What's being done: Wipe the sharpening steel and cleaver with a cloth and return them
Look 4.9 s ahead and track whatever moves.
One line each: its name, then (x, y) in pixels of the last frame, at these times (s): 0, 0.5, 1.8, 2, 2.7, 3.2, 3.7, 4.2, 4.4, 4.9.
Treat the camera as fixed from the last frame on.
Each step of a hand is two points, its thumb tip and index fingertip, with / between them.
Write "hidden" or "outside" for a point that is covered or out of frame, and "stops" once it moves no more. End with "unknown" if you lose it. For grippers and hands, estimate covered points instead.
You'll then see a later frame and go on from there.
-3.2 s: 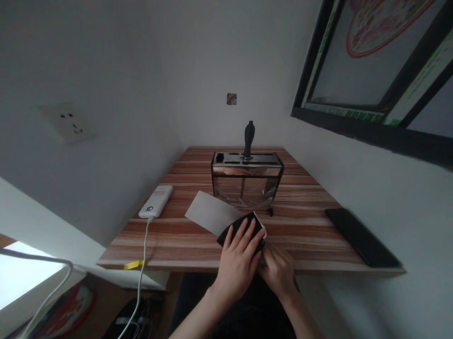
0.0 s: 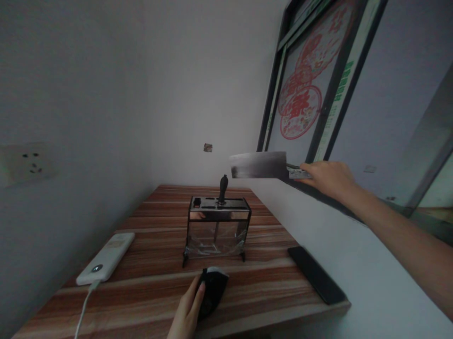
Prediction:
steel cleaver: (269, 167) (257, 162) (240, 176) (236, 184) (234, 209) stops
black cloth with white edge: (212, 289) (212, 290) (212, 290) (212, 290) (213, 290) (212, 291) (212, 291) (212, 289) (212, 289) (229, 287)
left hand: (203, 287)/(202, 276) (202, 287)/(201, 276) (203, 286)/(201, 276) (203, 285)/(202, 275) (202, 286)/(202, 276) (203, 286)/(202, 276) (205, 287)/(203, 276) (208, 294)/(204, 276) (206, 294)/(203, 276) (222, 296)/(229, 280)
right hand: (295, 180)/(311, 174) (292, 147)/(290, 142) (255, 147)/(258, 151) (248, 157)/(252, 160) (239, 185)/(243, 188) (237, 189)/(241, 192) (239, 190)/(237, 190) (267, 185)/(266, 179) (274, 223)/(273, 221) (236, 295)/(230, 266)

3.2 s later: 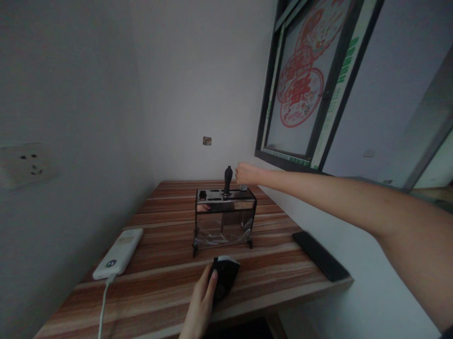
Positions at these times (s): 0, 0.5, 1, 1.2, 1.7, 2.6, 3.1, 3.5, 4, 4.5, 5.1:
black cloth with white edge: (224, 277) (224, 277) (224, 275) (223, 275) (239, 273) (283, 270) stops
left hand: (215, 272)/(213, 264) (217, 273)/(214, 264) (220, 279)/(215, 264) (219, 279)/(214, 264) (234, 280)/(239, 266) (268, 281)/(278, 270) (283, 286)/(285, 267) (287, 282)/(291, 263) (195, 215)/(186, 201) (202, 219)/(202, 203) (203, 219)/(201, 200)
right hand: (242, 179)/(245, 182) (244, 180)/(242, 181) (272, 173)/(270, 168) (282, 209)/(280, 208) (248, 279)/(240, 253) (302, 267)/(293, 271) (295, 274)/(286, 261) (296, 267)/(287, 259) (269, 225)/(264, 211) (253, 216)/(245, 198) (253, 215)/(246, 197)

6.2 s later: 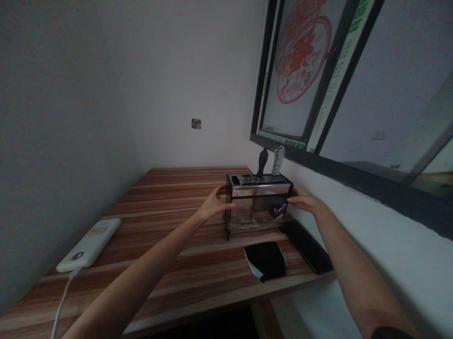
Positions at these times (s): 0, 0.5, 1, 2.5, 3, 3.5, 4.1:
left hand: (234, 206)/(229, 186) (236, 208)/(229, 186) (234, 209)/(228, 187) (189, 211)/(201, 214) (191, 211)/(199, 215) (191, 212)/(199, 216) (194, 211)/(198, 210)
right hand: (287, 201)/(279, 189) (288, 203)/(278, 191) (286, 204)/(278, 194) (192, 212)/(190, 222) (190, 214)/(187, 218) stops

